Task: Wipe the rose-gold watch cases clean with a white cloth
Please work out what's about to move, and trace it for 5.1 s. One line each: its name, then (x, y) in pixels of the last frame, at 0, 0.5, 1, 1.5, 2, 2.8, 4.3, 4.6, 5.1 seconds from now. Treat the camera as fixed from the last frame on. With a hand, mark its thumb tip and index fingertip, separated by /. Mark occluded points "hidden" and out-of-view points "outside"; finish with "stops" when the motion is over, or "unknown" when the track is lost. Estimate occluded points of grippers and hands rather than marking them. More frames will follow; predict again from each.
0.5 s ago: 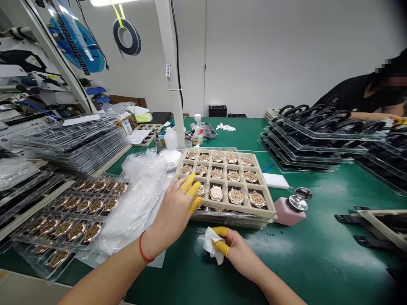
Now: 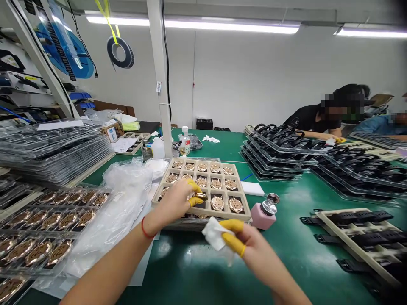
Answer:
white cloth: (218, 235) (231, 188) (211, 194) (226, 186) (216, 210) (214, 205) (215, 194) (210, 196) (225, 188)
rose-gold watch case: (200, 197) (210, 189) (207, 197) (217, 201) (211, 200) (213, 194) (206, 190) (205, 187) (211, 194)
left hand: (200, 197)/(201, 197) (210, 195)/(215, 193) (208, 201)/(211, 205) (207, 200)/(215, 196) (207, 201)/(215, 203) (211, 205)/(212, 206) (213, 194)/(216, 184) (200, 189)/(205, 178) (207, 195)/(211, 191)
right hand: (218, 231)/(211, 230) (230, 184)/(223, 174) (210, 194)/(205, 185) (220, 179)/(221, 173) (214, 196)/(212, 194) (213, 199)/(213, 187) (215, 192)/(210, 181) (216, 191)/(209, 182) (226, 182)/(222, 178)

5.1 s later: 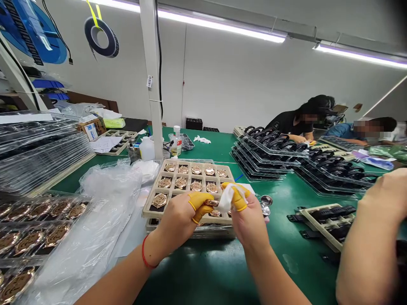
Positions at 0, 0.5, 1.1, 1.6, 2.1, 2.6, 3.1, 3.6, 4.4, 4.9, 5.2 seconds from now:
white cloth: (229, 197) (222, 204) (209, 205) (215, 202) (219, 197) (224, 192) (217, 198) (213, 201) (211, 207) (216, 207) (215, 199)
rose-gold watch case: (213, 203) (207, 198) (203, 197) (206, 192) (209, 190) (213, 197) (210, 196) (208, 194) (204, 202) (207, 199) (209, 191)
left hand: (211, 206)/(214, 201) (209, 205)/(211, 187) (204, 198)/(208, 193) (209, 195)/(207, 192) (206, 196)/(210, 192) (212, 202)/(208, 201) (213, 205)/(214, 205) (212, 201)/(211, 198) (204, 199)/(211, 197) (204, 202)/(214, 199) (210, 196)/(213, 193)
right hand: (230, 191)/(225, 186) (216, 198)/(214, 189) (209, 199)/(207, 191) (209, 200)/(208, 191) (214, 193)/(208, 184) (225, 186)/(219, 185) (216, 192)/(211, 194) (212, 195)/(209, 188) (208, 210)/(209, 201) (213, 201)/(209, 189) (213, 193)/(213, 184)

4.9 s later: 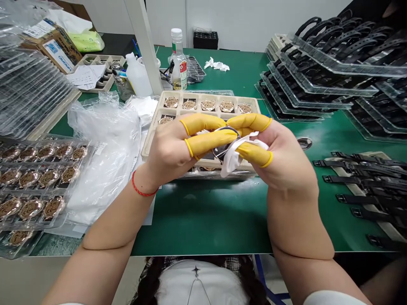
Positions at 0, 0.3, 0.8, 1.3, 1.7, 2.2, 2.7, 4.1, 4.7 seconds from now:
white cloth: (238, 153) (238, 141) (241, 148) (235, 146) (233, 150) (241, 144) (232, 149) (319, 123) (259, 132)
rose-gold watch case: (225, 141) (228, 128) (223, 149) (225, 141) (225, 140) (224, 139) (224, 138) hidden hidden
rose-gold watch case: hidden hidden hidden hidden hidden hidden hidden (232, 153) (235, 125)
left hand: (219, 145)/(239, 141) (233, 136)/(235, 132) (230, 136)/(228, 154) (231, 149)/(238, 146) (224, 155)/(221, 165) (220, 144)/(249, 126) (221, 153)/(230, 124) (233, 153)/(235, 147) (237, 138)/(234, 146)
right hand: (236, 145)/(228, 125) (235, 132)/(236, 116) (234, 140)/(226, 130) (236, 129)/(229, 126) (231, 132)/(225, 128) (227, 150)/(222, 143) (215, 152)/(210, 135) (321, 101)/(314, 98) (247, 123)/(244, 109)

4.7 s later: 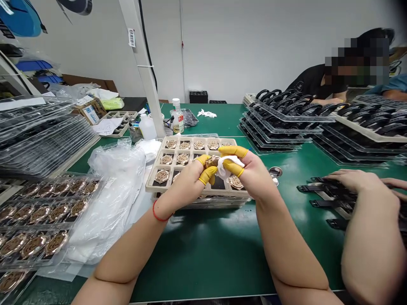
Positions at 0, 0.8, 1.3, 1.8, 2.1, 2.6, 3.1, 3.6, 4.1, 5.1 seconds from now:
white cloth: (228, 166) (242, 167) (224, 175) (235, 170) (232, 165) (232, 174) (217, 185) (227, 177) (221, 181) (234, 160)
rose-gold watch case: (213, 162) (221, 175) (213, 169) (217, 171) (223, 172) (215, 170) (210, 178) (219, 170) (212, 174) (221, 173)
left hand: (215, 170)/(215, 176) (217, 178)/(221, 177) (208, 170)/(217, 168) (223, 176)/(223, 174) (219, 176)/(226, 175) (217, 178)/(224, 171) (203, 176)/(212, 176) (211, 177)/(213, 176) (207, 173)/(214, 166) (219, 172)/(224, 183)
right hand: (219, 161)/(217, 152) (244, 157)/(238, 158) (214, 176)/(216, 166) (227, 163)/(219, 159) (222, 160)/(220, 156) (225, 171)/(221, 168) (205, 191)/(210, 179) (213, 178)/(217, 166) (211, 183)/(211, 173) (232, 159)/(227, 157)

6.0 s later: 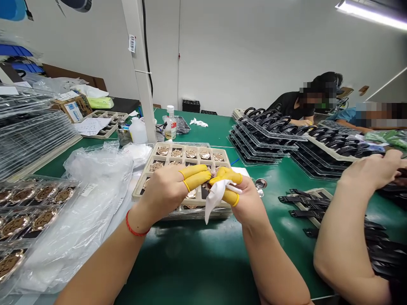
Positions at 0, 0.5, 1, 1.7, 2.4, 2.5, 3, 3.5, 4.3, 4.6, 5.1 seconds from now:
white cloth: (216, 197) (227, 206) (227, 192) (224, 191) (249, 181) (231, 206) (225, 191) (225, 187) (210, 194) (220, 189) (259, 164)
rose-gold watch case: (211, 181) (212, 188) (212, 180) (212, 176) (224, 193) (220, 193) (210, 176) (208, 182) (207, 175) (208, 175) (209, 189)
left hand: (197, 182)/(209, 177) (207, 186)/(214, 182) (213, 186)/(221, 181) (212, 183)/(216, 174) (213, 189)/(222, 186) (210, 187)/(219, 187) (214, 186)/(214, 160) (209, 175)/(215, 169) (207, 173)/(206, 160) (205, 167)/(210, 166) (214, 188)/(207, 192)
right hand: (208, 194)/(209, 183) (219, 196)/(218, 181) (223, 186)/(217, 172) (220, 181)/(219, 166) (235, 179)/(235, 178) (223, 197)/(225, 188) (213, 189)/(213, 178) (212, 190)/(207, 188) (196, 190)/(198, 178) (214, 183)/(209, 183) (259, 153)/(256, 160)

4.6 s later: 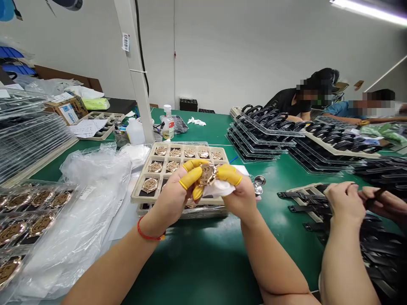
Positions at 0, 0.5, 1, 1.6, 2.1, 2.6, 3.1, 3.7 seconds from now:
white cloth: (219, 188) (258, 162) (264, 167) (267, 170) (266, 170) (265, 168) (257, 174) (268, 161)
rose-gold watch case: (207, 175) (208, 188) (212, 190) (212, 190) (212, 191) (216, 191) (216, 191) hidden
left hand: (203, 167)/(208, 165) (213, 187)/(207, 191) (217, 192)/(211, 196) (217, 189)/(210, 194) (215, 183)/(211, 187) (208, 206)/(202, 212) (162, 299)/(156, 286) (224, 189)/(227, 190)
right hand: (213, 182)/(208, 182) (258, 150)/(254, 157) (271, 151)/(264, 153) (272, 154)/(263, 156) (269, 154)/(258, 156) (268, 154)/(258, 156) (260, 157)/(253, 157) (272, 157)/(259, 152)

